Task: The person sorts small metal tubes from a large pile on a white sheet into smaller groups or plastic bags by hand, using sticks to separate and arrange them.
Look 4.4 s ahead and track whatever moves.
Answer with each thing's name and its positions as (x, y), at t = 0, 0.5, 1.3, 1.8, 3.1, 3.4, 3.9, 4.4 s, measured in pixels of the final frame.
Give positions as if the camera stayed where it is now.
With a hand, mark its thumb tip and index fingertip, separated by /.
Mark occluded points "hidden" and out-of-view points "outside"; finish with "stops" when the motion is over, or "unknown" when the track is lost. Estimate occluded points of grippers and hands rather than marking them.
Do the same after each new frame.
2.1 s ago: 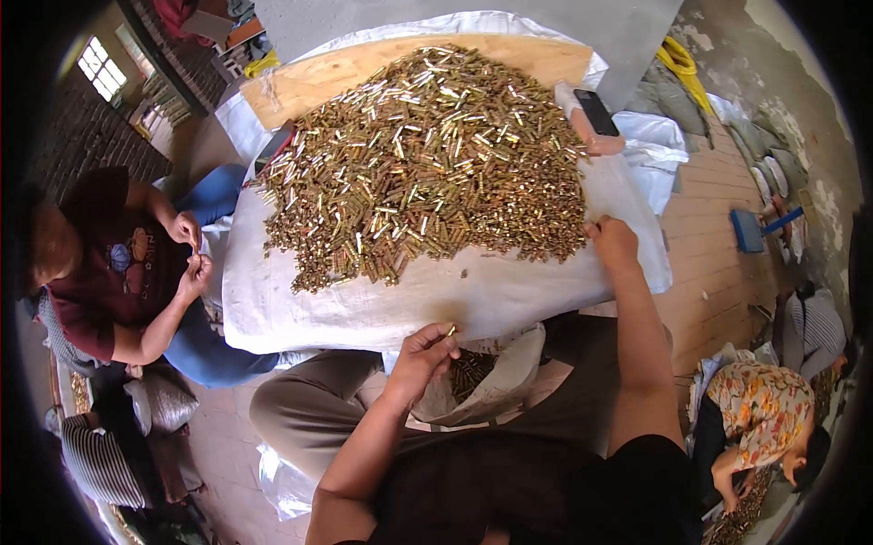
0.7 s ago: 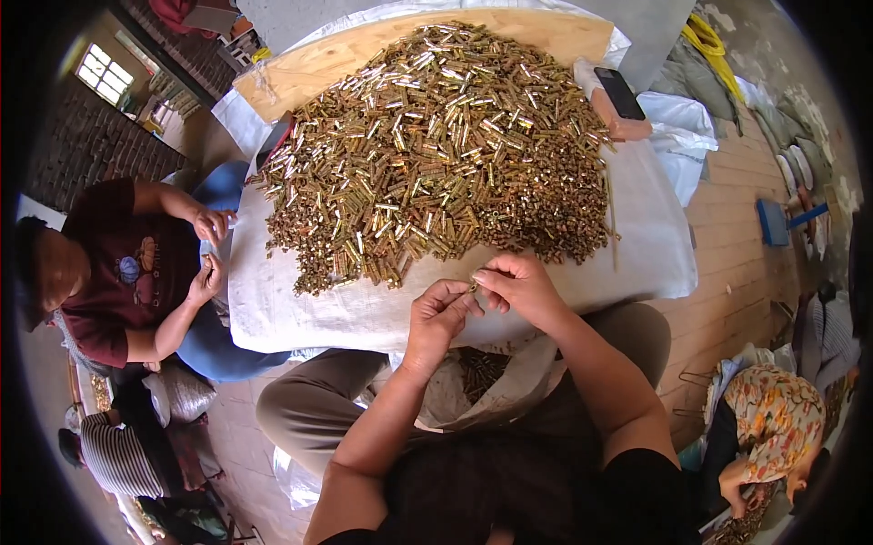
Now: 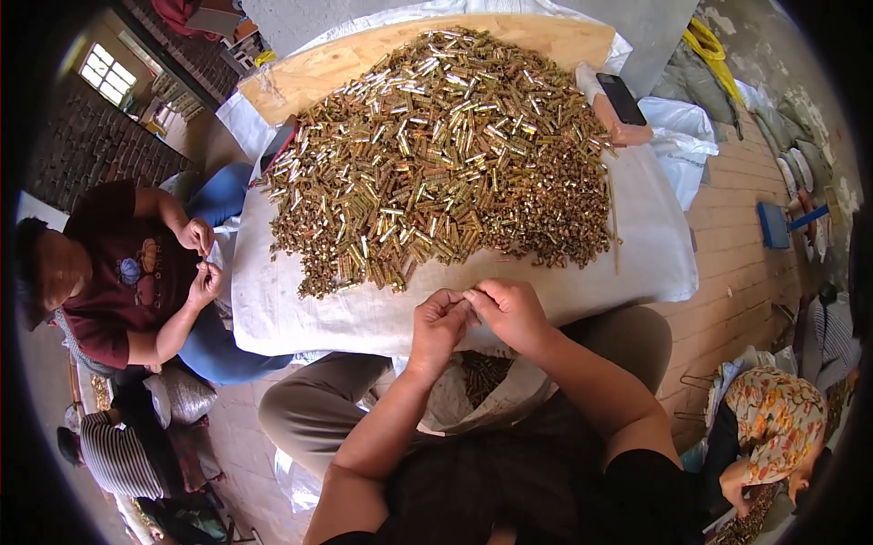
small brass tube: hidden hidden hidden (479, 284) (495, 295) (495, 301) (483, 302) hidden
left hand: (468, 302)/(474, 303) (466, 246)/(477, 221) (459, 278)/(454, 274) (476, 295)/(471, 290) (492, 304)/(493, 299) (493, 308)/(495, 308) (484, 306)/(488, 309) (474, 248)/(466, 245)
right hand: (472, 294)/(483, 301) (501, 262)/(497, 245) (499, 275)/(511, 262) (512, 278)/(522, 271) (502, 283)/(506, 294) (501, 289)/(509, 302) (489, 298)/(500, 304) (499, 273)/(506, 271)

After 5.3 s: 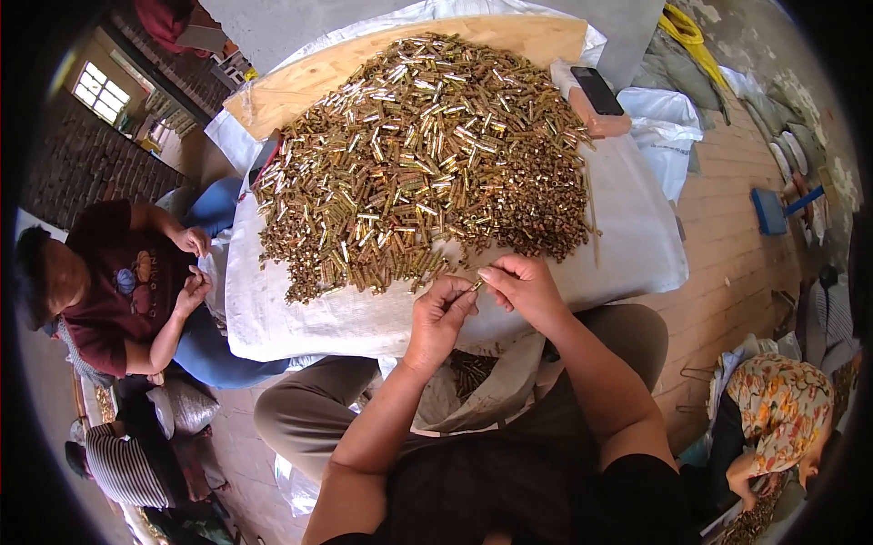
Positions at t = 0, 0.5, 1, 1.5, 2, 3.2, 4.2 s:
small brass tube: (476, 286) (461, 301) (449, 307) hidden hidden hidden hidden
left hand: (472, 296)/(472, 296) (460, 308)/(461, 311) (450, 312)/(451, 315) (442, 277)/(434, 273) (452, 289)/(453, 281) (463, 297)/(465, 296) (436, 255)/(439, 251)
right hand: (483, 272)/(488, 286) (468, 297)/(481, 302) (454, 304)/(465, 304) (468, 271)/(481, 263) (474, 283)/(475, 283) (470, 283)/(479, 288) (478, 267)/(477, 258)

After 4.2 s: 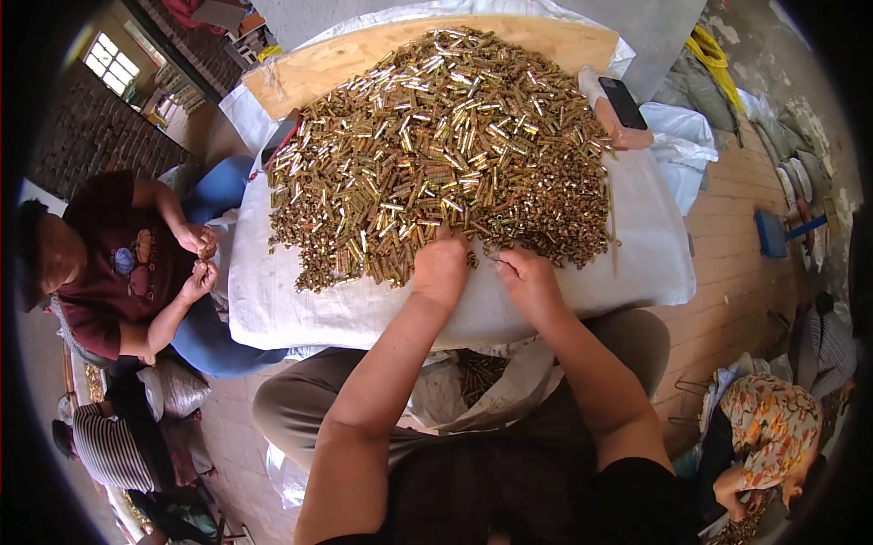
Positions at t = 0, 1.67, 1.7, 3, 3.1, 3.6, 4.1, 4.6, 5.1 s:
small brass tube: hidden hidden hidden (454, 271) (480, 273) (473, 280) (479, 285) (466, 300) hidden
left hand: (454, 252)/(457, 248) (468, 295)/(469, 296) (466, 296)/(466, 298) (435, 276)/(435, 263) (469, 279)/(468, 267) (472, 290)/(473, 284) (476, 294)/(479, 289) (467, 305)/(470, 302) (454, 308)/(457, 307)
right hand: (497, 267)/(497, 258) (474, 290)/(488, 297) (472, 292)/(485, 297) (472, 269)/(471, 269) (492, 269)/(488, 268) (486, 267)/(484, 278) (486, 268)/(490, 284) (471, 293)/(485, 302) (458, 303)/(470, 306)

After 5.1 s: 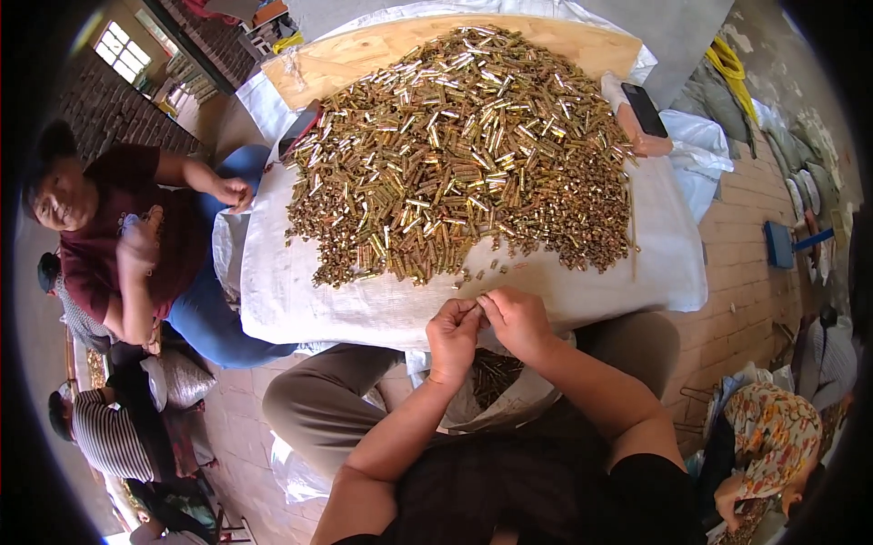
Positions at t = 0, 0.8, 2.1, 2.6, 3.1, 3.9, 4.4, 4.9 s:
left hand: (477, 307)/(480, 306) (488, 323)/(488, 322) (482, 294)/(487, 287) (493, 294)/(490, 288) (488, 292)/(490, 290) (490, 296)/(491, 295) (488, 294)/(490, 295) (487, 299)/(486, 300)
right hand: (482, 302)/(493, 306) (492, 291)/(503, 293) (508, 272)/(506, 276) (503, 277)/(500, 286) (501, 277)/(510, 295) (499, 283)/(516, 297) (498, 284)/(509, 295) (491, 296)/(507, 300)

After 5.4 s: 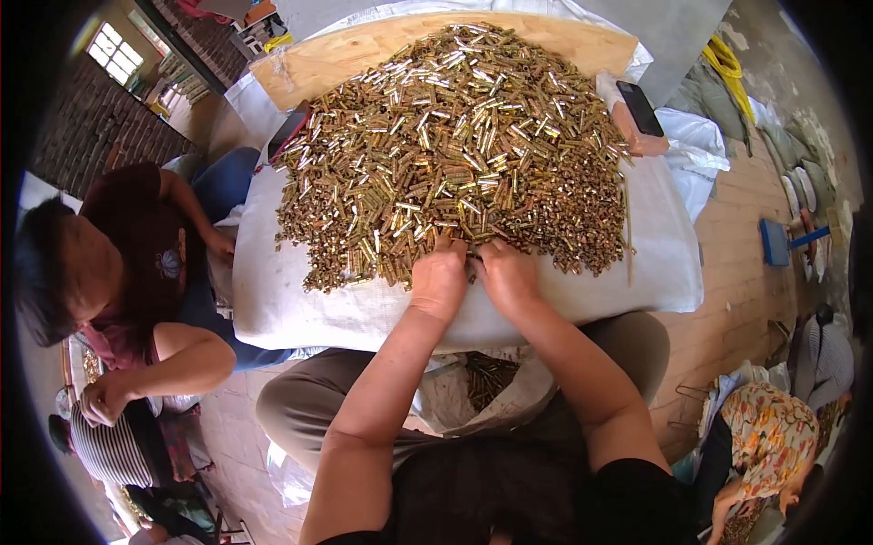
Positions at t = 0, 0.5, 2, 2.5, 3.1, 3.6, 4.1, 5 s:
small brass tube: hidden (478, 278) (475, 296) (463, 304) hidden hidden hidden hidden
small brass tube: hidden hidden hidden hidden hidden (471, 282) (489, 290) hidden
left hand: (456, 260)/(459, 255) (470, 285)/(469, 275) (472, 300)/(470, 300) (460, 308)/(459, 307) (451, 281)/(442, 277) (466, 288)/(459, 284) (484, 302)/(485, 293) (483, 312)/(484, 312)
right hand: (475, 263)/(484, 257) (494, 274)/(494, 273) (484, 293)/(499, 300) (471, 302)/(484, 307) (473, 285)/(483, 276) (492, 273)/(491, 269) (497, 275)/(499, 288) (484, 286)/(494, 287)

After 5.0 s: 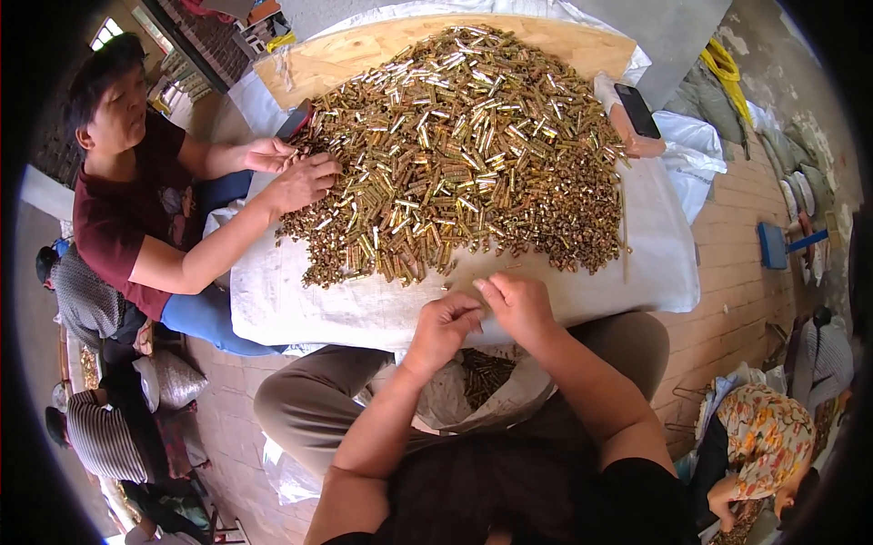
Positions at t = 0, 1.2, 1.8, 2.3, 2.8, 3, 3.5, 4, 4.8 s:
small brass tube: hidden hidden hidden (470, 274) (470, 274) (470, 274) (468, 280) (467, 285) (489, 287)
left hand: (481, 308)/(482, 309) (480, 290)/(474, 282) (496, 291)/(499, 288) (491, 297)/(495, 291) (490, 303)/(492, 305) (488, 307)/(488, 311) (466, 283)/(469, 271) (468, 294)/(464, 291) (482, 297)/(483, 289)
right hand: (482, 282)/(492, 284) (498, 267)/(495, 271) (510, 265)/(506, 274) (501, 275)/(503, 285) (491, 291)/(507, 295) (487, 294)/(502, 297) (487, 259)/(496, 249) (497, 259)/(507, 252) (496, 279)/(491, 285)

